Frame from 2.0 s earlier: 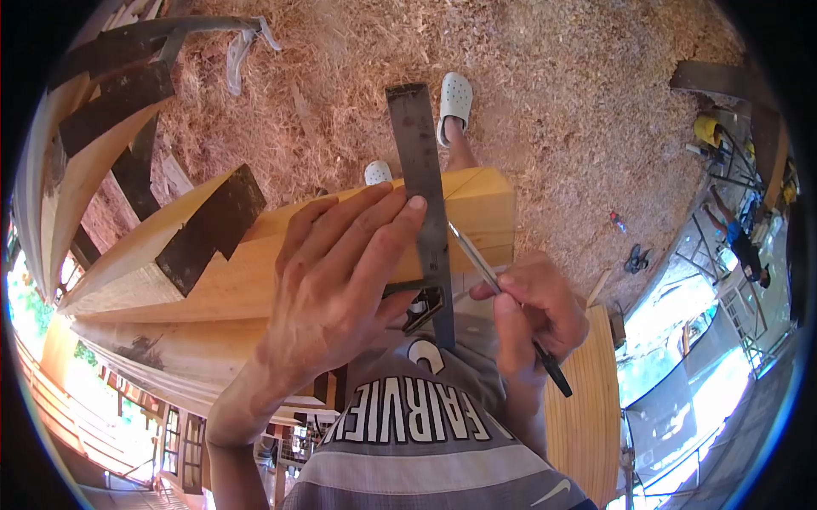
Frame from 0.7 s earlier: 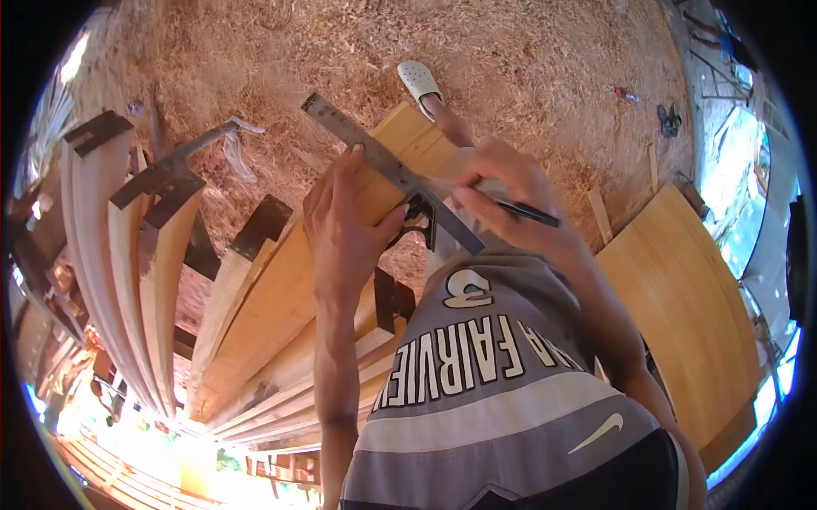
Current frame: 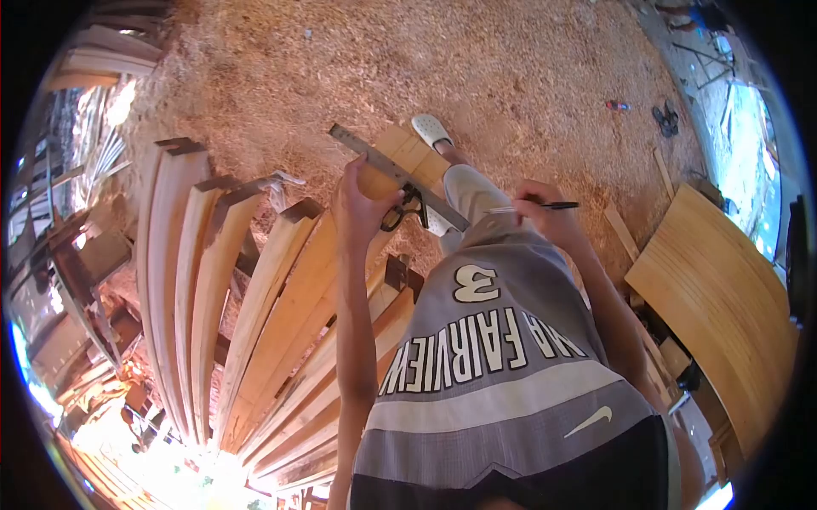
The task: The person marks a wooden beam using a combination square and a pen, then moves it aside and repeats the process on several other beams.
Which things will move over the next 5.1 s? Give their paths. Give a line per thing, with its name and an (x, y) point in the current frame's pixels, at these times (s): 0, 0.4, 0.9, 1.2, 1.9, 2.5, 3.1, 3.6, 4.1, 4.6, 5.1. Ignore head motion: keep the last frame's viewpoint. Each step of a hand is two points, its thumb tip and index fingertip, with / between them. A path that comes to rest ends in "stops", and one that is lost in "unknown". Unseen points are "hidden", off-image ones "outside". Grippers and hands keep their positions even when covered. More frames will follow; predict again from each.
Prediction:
metal combination square: (402, 182) (399, 178) (437, 192) (477, 153) (354, 133) (361, 133) (354, 143) (351, 144) (355, 150) stops
clear ballpoint pen with black cap: (535, 207) (552, 174) (474, 123) (487, 138) (339, 122) (339, 117) (328, 126) (327, 127) (325, 126) (326, 127) (301, 143)
left hand: (397, 192)/(367, 156) (355, 142)/(350, 139) (399, 228)/(393, 226) (455, 197)/(448, 199) (431, 159)/(425, 175) (424, 164)/(424, 174) (424, 166)/(417, 179) (423, 168)/(416, 180) (414, 176)/(415, 180) (412, 180)/(415, 186) (411, 180)/(411, 186)
right hand: (516, 206)/(515, 210) (536, 158)/(524, 171) (450, 131)/(437, 138) (476, 138)/(475, 127) (352, 140)/(340, 127) (356, 137)/(345, 122) (348, 144)/(338, 133) (345, 145)/(334, 135) (344, 144)/(333, 133) (346, 146)/(333, 133) (259, 149)/(291, 171)

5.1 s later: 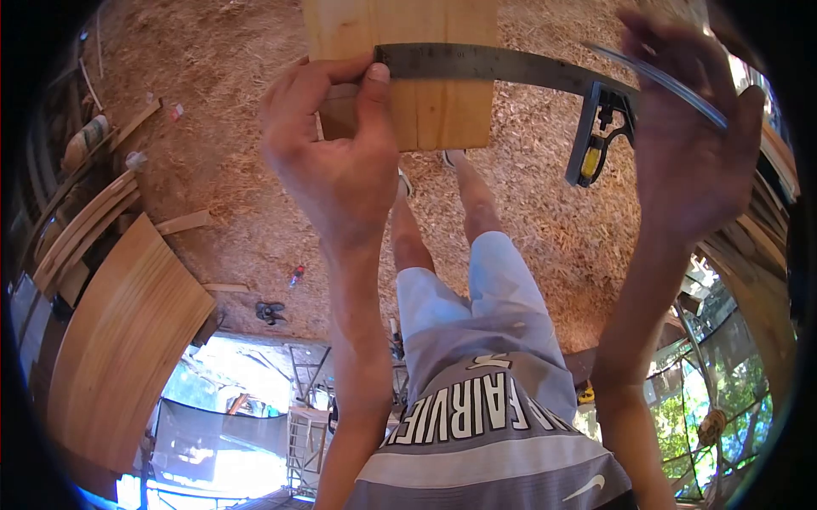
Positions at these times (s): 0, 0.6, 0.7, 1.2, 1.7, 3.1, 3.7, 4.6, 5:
metal combination square: (543, 70) (509, 66) (502, 63) (495, 64) (494, 63) (509, 120) stops
clear ballpoint pen with black cap: (664, 80) (585, 133) (592, 135) (584, 137) (584, 137) (587, 189) stops
left hand: (380, 78)/(367, 69) (382, 71)/(367, 63) (384, 72)/(368, 63) (385, 71)/(369, 65) (382, 67)/(367, 61) (381, 171)/(379, 138) (376, 177)/(381, 139) (387, 135)/(368, 137) (384, 153)/(372, 141)
right hand: (749, 103)/(663, 18) (507, 84)/(497, 68) (507, 98)/(514, 87) (493, 94)/(504, 90) (491, 103)/(515, 108) (516, 112)/(534, 111) stops

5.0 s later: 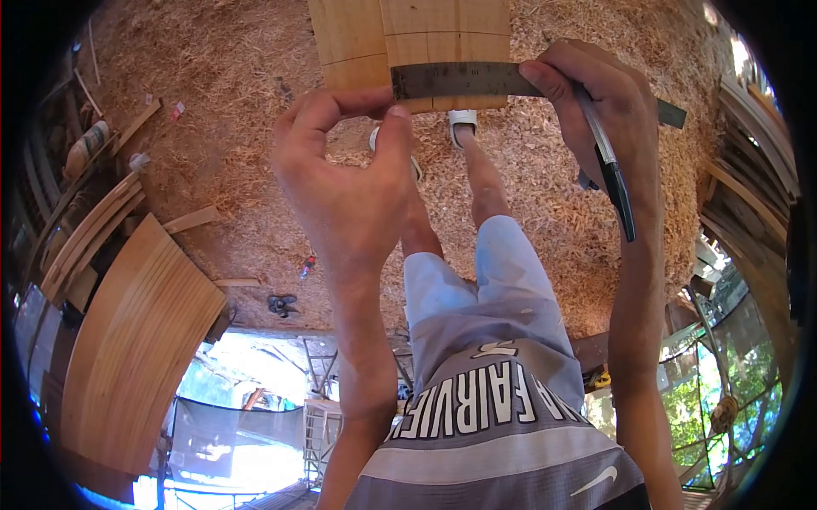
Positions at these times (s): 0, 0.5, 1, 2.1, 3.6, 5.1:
metal combination square: (521, 79) (522, 80) (518, 79) (512, 80) hidden (462, 136)
clear ballpoint pen with black cap: (605, 150) (606, 150) (604, 150) (594, 166) (588, 163) (486, 265)
left hand: (392, 117)/(379, 104) (393, 117)/(380, 103) (392, 110)/(377, 100) (412, 80)/(378, 93) unknown
right hand: (524, 68)/(543, 67) (527, 69)/(546, 68) (526, 67)/(545, 68) (510, 120)/(517, 111) (500, 116)/(511, 110) (459, 172)/(455, 164)

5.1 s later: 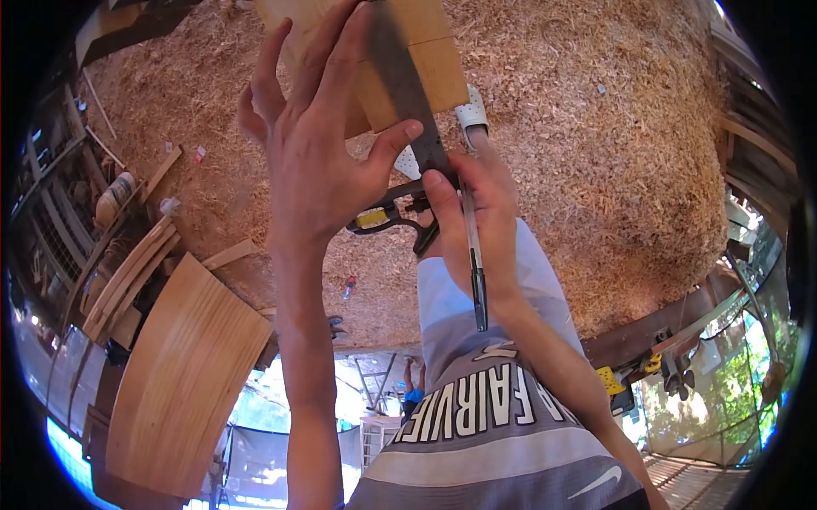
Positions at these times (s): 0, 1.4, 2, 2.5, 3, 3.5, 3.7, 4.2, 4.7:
metal combination square: (425, 140) (423, 146) (426, 149) (427, 155) (429, 157) (428, 152) (426, 152) (425, 156) (644, 151)
clear ballpoint pen with black cap: (475, 255) (534, 147) (539, 88) (543, 119) (537, 83) (547, 155) (577, 150) (509, 205) (675, 210)
left hand: (397, 133)/(345, 24) (397, 135)/(349, 24) (386, 128)/(349, 19) (394, 123)/(356, 11) (400, 123)/(362, 7) (391, 124)/(360, 9) (387, 127)/(358, 8) (403, 107)/(354, 0) (341, 39)/(342, 40)
right hand: (431, 173)/(431, 167) (468, 96)/(464, 70) (452, 54)/(440, 44) (461, 85)/(451, 73) (457, 54)/(445, 44) (469, 111)/(468, 97) (476, 123)/(475, 114) (455, 173)/(434, 179) (654, 169)/(627, 191)

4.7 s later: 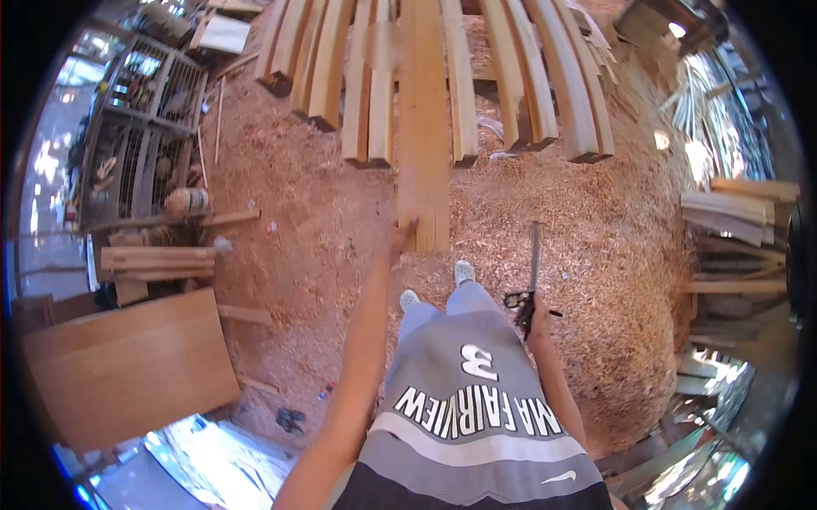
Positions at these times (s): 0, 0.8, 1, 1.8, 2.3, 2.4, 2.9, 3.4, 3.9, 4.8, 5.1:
metal combination square: (531, 283) (536, 287) (536, 289) (539, 263) (481, 340) (482, 350) (537, 281) (469, 164) (487, 144) (467, 168) (466, 168)
clear ballpoint pen with black cap: (551, 312) hidden hidden hidden hidden hidden hidden (461, 189) (440, 247) (431, 206) (426, 210)
long wide wooden beam: (423, 108) (422, 82) (420, 68) (465, 28) (462, 22) (463, 26) (467, 20) (461, 78) stops
left hand: (417, 216)/(415, 215) (444, 223)/(423, 184) (441, 185)/(418, 149) (461, 101)/(431, 71) (470, 109)/(454, 76) (473, 117)/(456, 81) (474, 146)/(474, 109) (461, 163)/(485, 168) (481, 148)/(496, 148) (437, 162)/(458, 160) (470, 172)/(495, 181)
right hand: (536, 291)/(522, 304) (555, 288)/(543, 301) (552, 287)/(538, 299) (543, 267)/(527, 275) (485, 341)/(469, 348) (486, 351)/(469, 358) (526, 288)/(517, 287) (462, 171)/(481, 175) (471, 226)/(474, 229) (438, 182)/(429, 187) (438, 184)/(430, 187)

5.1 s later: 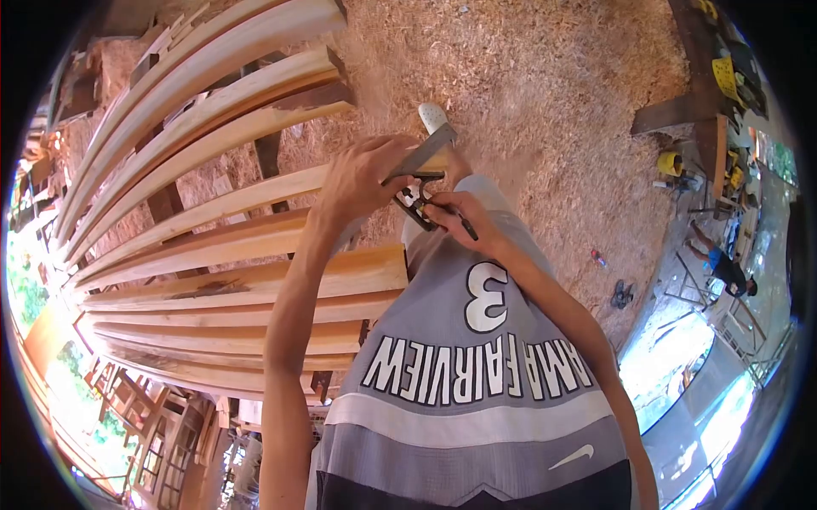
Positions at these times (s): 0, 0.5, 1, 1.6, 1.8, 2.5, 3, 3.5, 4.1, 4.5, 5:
metal combination square: (401, 177) (402, 192) (408, 196) (416, 200) (414, 201) (417, 199) stops
clear ballpoint pen with black cap: (462, 221) (479, 238) (489, 246) (484, 247) (487, 248) (487, 249) (488, 247) (489, 250) stops
left hand: (409, 176)/(419, 140) (409, 191)/(426, 149) (418, 195)/(437, 151) (417, 197)/(442, 152) (415, 197)/(443, 152) (423, 196)/(444, 153) (422, 195)/(445, 153) (422, 195)/(447, 152) (421, 195)/(447, 153) (422, 196)/(449, 153) (427, 196)/(451, 155)
right hand: (427, 209)/(429, 216) (439, 220)/(439, 225) (445, 227)/(443, 230) (447, 229)/(449, 235) (447, 229)/(448, 234) (450, 227)/(453, 232) (451, 227)/(450, 229) (452, 228)/(454, 230) (458, 228)/(456, 227) stops

